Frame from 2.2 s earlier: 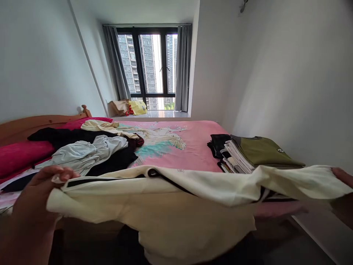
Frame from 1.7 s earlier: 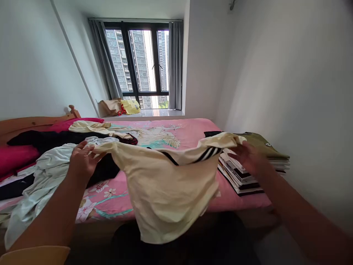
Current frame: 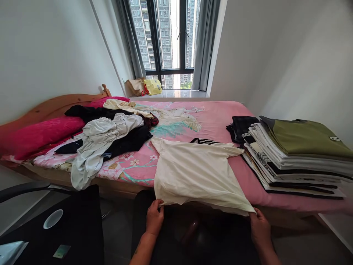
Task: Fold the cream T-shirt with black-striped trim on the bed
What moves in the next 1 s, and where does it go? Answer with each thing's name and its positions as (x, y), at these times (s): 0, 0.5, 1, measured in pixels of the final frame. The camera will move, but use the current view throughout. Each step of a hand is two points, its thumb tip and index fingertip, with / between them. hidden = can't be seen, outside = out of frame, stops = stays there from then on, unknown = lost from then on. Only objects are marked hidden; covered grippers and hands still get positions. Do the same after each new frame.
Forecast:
right hand: (247, 207)/(246, 207) (241, 208)/(243, 204) (238, 209)/(239, 205)

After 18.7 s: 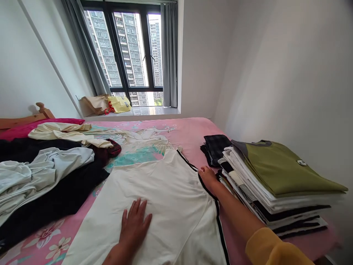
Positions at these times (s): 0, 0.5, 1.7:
cream T-shirt with black-striped trim: (157, 210) (162, 190) (176, 176)
left hand: (147, 215)/(145, 203) (153, 188)/(152, 183) (181, 146)/(181, 147)

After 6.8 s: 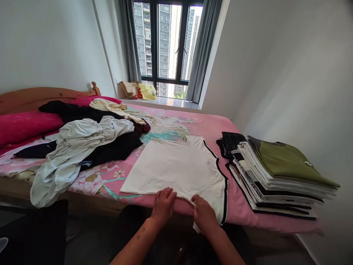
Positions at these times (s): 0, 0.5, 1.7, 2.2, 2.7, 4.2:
left hand: (171, 198)/(177, 193) (178, 189)/(184, 185) (170, 213)/(168, 208) (211, 228)/(208, 221) (214, 258)/(213, 256) (127, 186)/(126, 182)
right hand: (199, 209)/(192, 200) (192, 179)/(188, 177) (231, 181)/(228, 183) (226, 175)/(227, 181) (234, 186)/(235, 189) (236, 223)/(230, 220)

